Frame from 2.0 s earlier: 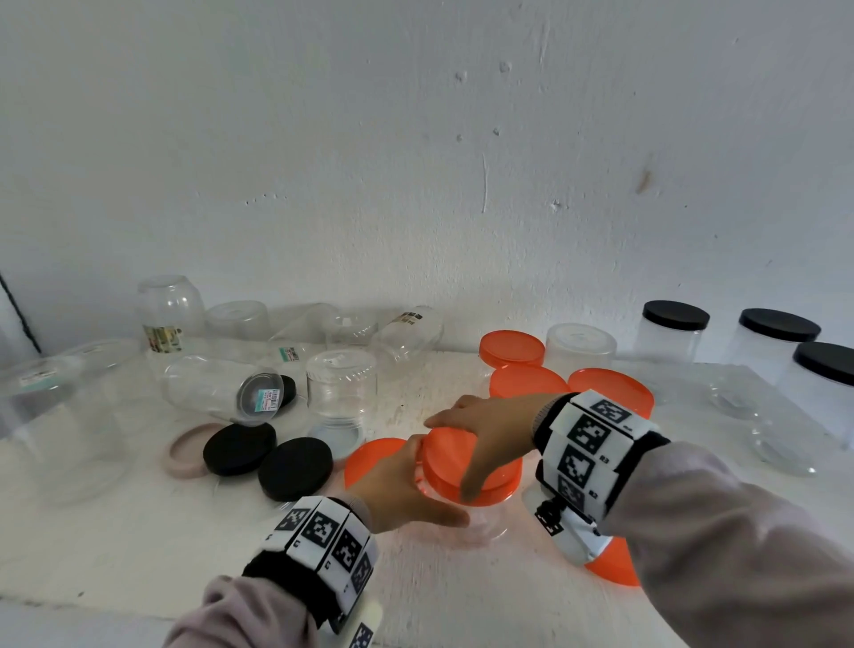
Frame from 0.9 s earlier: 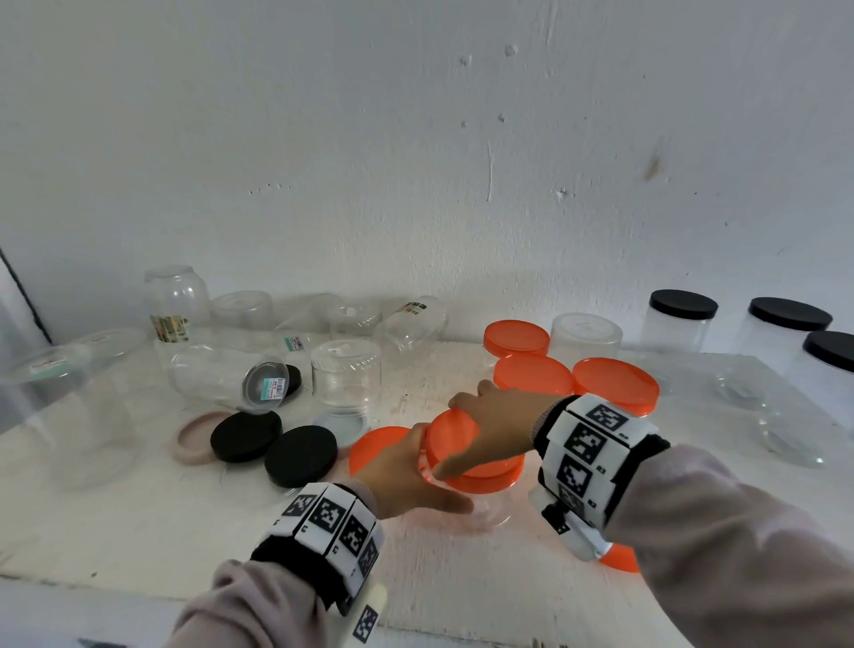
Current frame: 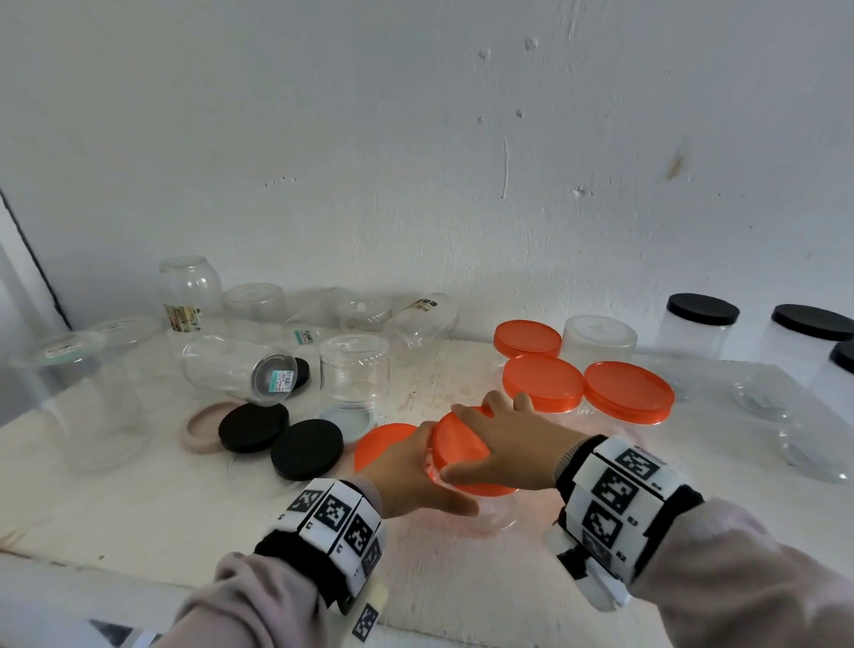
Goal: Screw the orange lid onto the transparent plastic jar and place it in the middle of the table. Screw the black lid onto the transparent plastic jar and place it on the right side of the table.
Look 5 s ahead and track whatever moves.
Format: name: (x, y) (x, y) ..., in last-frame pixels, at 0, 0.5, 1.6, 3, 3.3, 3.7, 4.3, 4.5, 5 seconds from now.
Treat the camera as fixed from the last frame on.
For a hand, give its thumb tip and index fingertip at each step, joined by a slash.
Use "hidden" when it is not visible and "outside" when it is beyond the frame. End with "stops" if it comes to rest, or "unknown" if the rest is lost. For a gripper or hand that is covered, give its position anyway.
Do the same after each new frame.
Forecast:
orange lid: (474, 454) (473, 450) (450, 355) (460, 350) stops
short transparent plastic jar: (475, 505) (474, 507) (448, 399) (453, 385) (453, 385) (453, 385) hidden hidden hidden
black lid: (307, 449) (307, 449) (295, 442) (167, 358) (170, 319) (228, 317) (395, 339) (439, 364) (461, 381)
tall transparent plastic jar: (237, 370) (237, 370) (237, 370) (258, 340) (303, 330) (378, 382) (458, 448) (457, 457) (455, 459)
left hand: (477, 507)/(453, 425) (480, 510)/(455, 424) (317, 484)/(336, 426) (217, 378)/(207, 337) (205, 332)/(219, 310) (277, 325)/(276, 308) (448, 376)/(437, 326) (478, 403)/(464, 333) (494, 425)/(477, 337)
right hand: (439, 474)/(449, 404) (440, 470)/(452, 400) (421, 370)/(457, 326) (259, 339)/(309, 331) (323, 325)/(331, 350) (382, 434)/(390, 396) (453, 516)/(465, 431) (446, 500)/(469, 402) (443, 470)/(465, 382)

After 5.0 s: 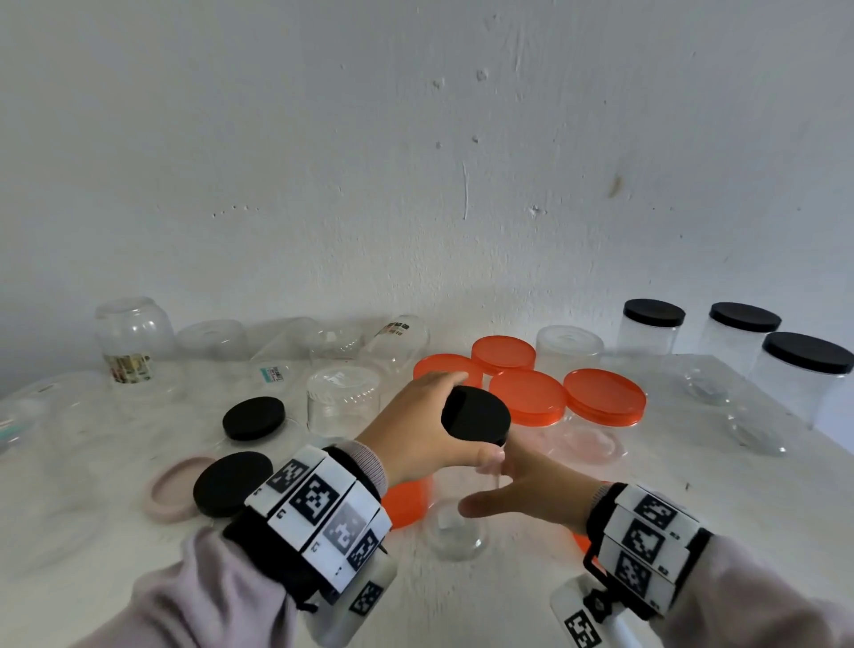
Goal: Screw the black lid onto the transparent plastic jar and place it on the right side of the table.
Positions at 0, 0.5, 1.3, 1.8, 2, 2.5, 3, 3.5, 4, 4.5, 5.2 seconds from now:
black lid: (475, 415) (465, 419) (460, 426) stops
left hand: (504, 452)/(471, 364) (479, 502)/(443, 418) (479, 498)/(444, 417) (480, 498)/(444, 418) (480, 497)/(444, 418) (480, 497)/(445, 420) (479, 496)/(447, 427) (479, 497)/(446, 423) (479, 497)/(446, 429) (480, 497)/(446, 424) (479, 498)/(443, 423)
right hand: (455, 504)/(460, 408) (459, 450)/(444, 371) (444, 458)/(415, 395) (425, 453)/(451, 424) (448, 462)/(413, 400) (437, 463)/(418, 402) (428, 461)/(429, 403) (429, 459)/(444, 405) (424, 454)/(444, 404) (422, 459)/(437, 407) (450, 471)/(416, 400)

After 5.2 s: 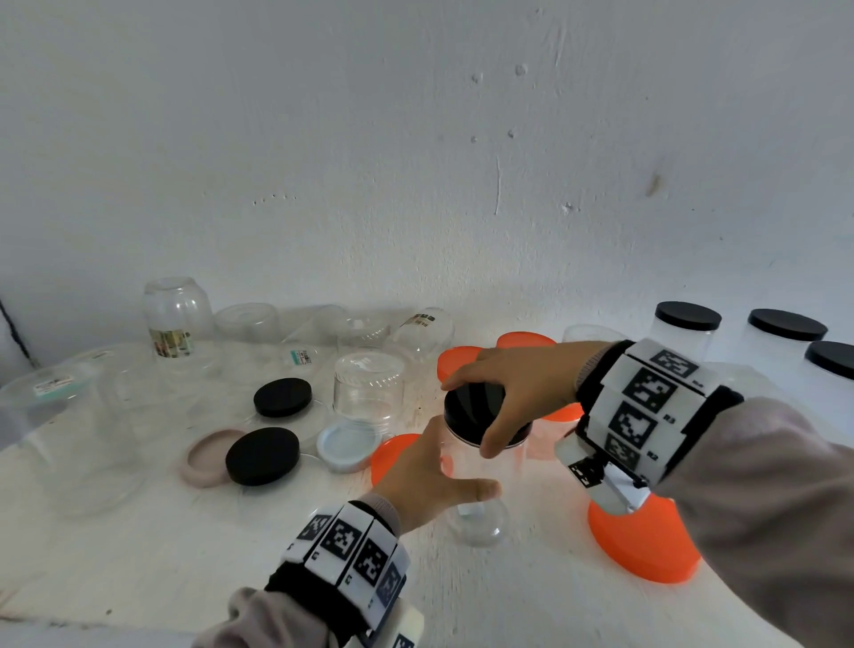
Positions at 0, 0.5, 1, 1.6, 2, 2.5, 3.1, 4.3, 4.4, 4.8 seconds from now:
right hand: (472, 454)/(440, 385) (471, 449)/(440, 385) (467, 448)/(446, 387) (456, 443)/(443, 390) (465, 448)/(435, 391) (455, 445)/(441, 392) (444, 431)/(456, 391) (459, 443)/(440, 382) (456, 441)/(443, 385) (452, 431)/(448, 388)

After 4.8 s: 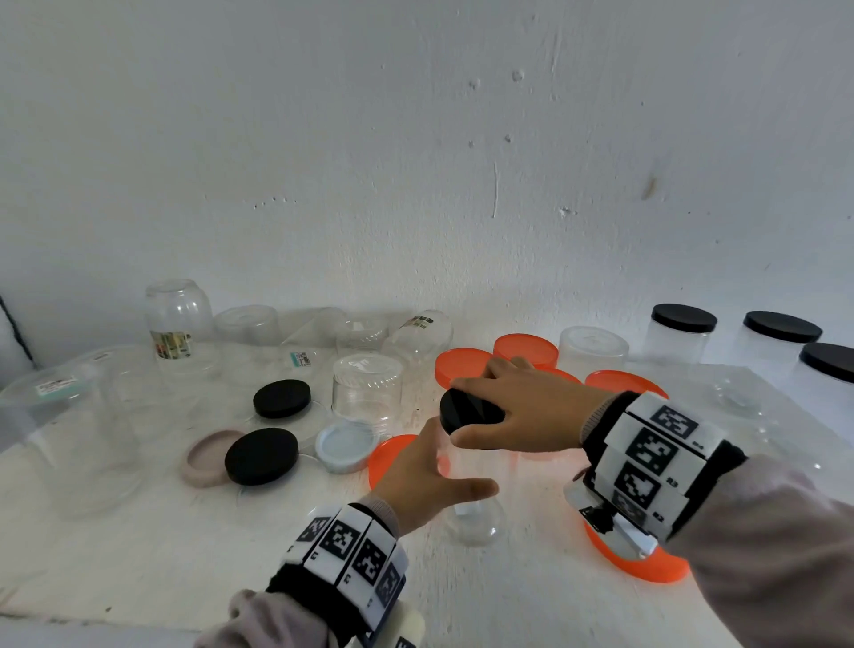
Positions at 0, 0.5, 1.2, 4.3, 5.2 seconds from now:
black lid: (478, 415) (477, 411) (479, 410) (713, 349) hidden
tall transparent plastic jar: (475, 482) (475, 481) (475, 480) (699, 402) hidden
black lid: (260, 456) (260, 456) (260, 456) (260, 456) (243, 456)
tall transparent plastic jar: (75, 442) (75, 442) (75, 442) (218, 351) (113, 373)
left hand: (495, 481)/(467, 412) (496, 481)/(465, 411) (499, 481)/(468, 415) (143, 349)/(145, 367) (115, 399)/(152, 419)
right hand: (447, 430)/(444, 388) (449, 425)/(451, 375) (450, 424)/(462, 375) (652, 357)/(682, 332) (239, 489)/(252, 430)

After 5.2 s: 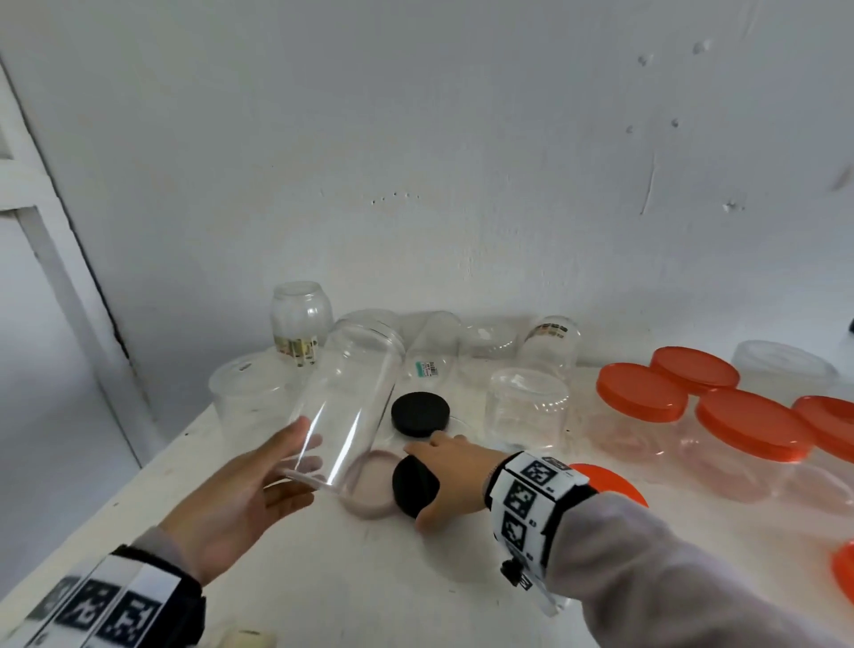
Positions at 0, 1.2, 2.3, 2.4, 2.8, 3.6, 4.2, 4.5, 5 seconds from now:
black lid: (415, 486) (384, 414) (361, 429) stops
tall transparent plastic jar: (344, 405) (356, 496) (347, 508) stops
left hand: (314, 427)/(329, 445) (394, 497)/(373, 398) (399, 494)/(376, 400) (398, 497)/(374, 402) (398, 497)/(374, 405) (399, 497)/(375, 405) (402, 493)/(373, 410) (403, 492)/(374, 404) (403, 494)/(376, 404)
right hand: (415, 525)/(407, 452) (371, 453)/(339, 378) (321, 466)/(349, 402) (327, 468)/(348, 399) (321, 464)/(355, 401) (350, 473)/(323, 399) (353, 474)/(324, 394) (318, 460)/(353, 396) (324, 465)/(357, 401)

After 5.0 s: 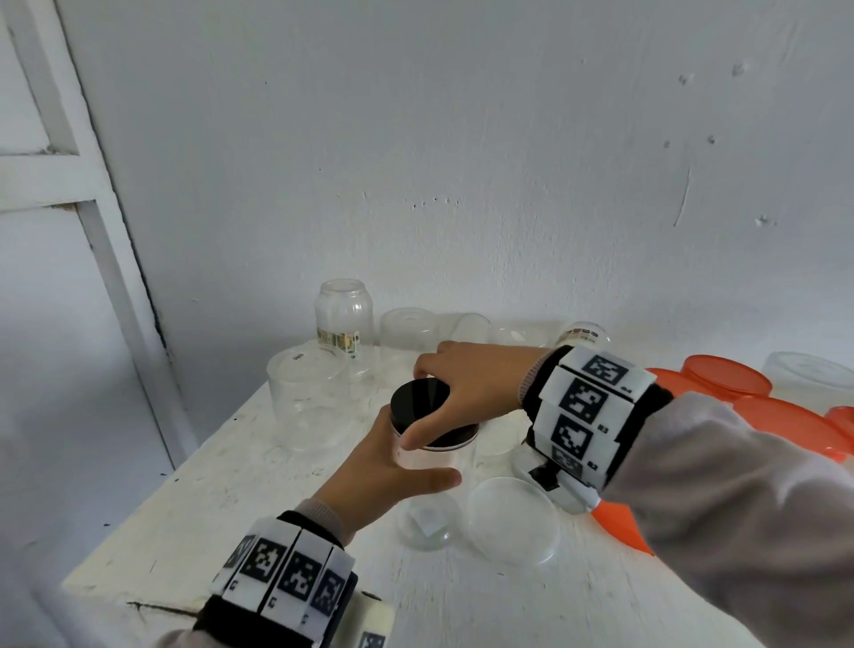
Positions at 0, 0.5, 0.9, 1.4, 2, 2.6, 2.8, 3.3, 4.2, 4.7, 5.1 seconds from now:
right hand: (394, 444)/(414, 390) (391, 439)/(398, 383) (412, 451)/(386, 385) (412, 451)/(391, 383) (388, 440)/(407, 390) (380, 430)/(404, 384) (416, 455)/(382, 391) (417, 453)/(386, 384) (404, 443)/(388, 384) (406, 440)/(380, 384) (389, 433)/(389, 380)

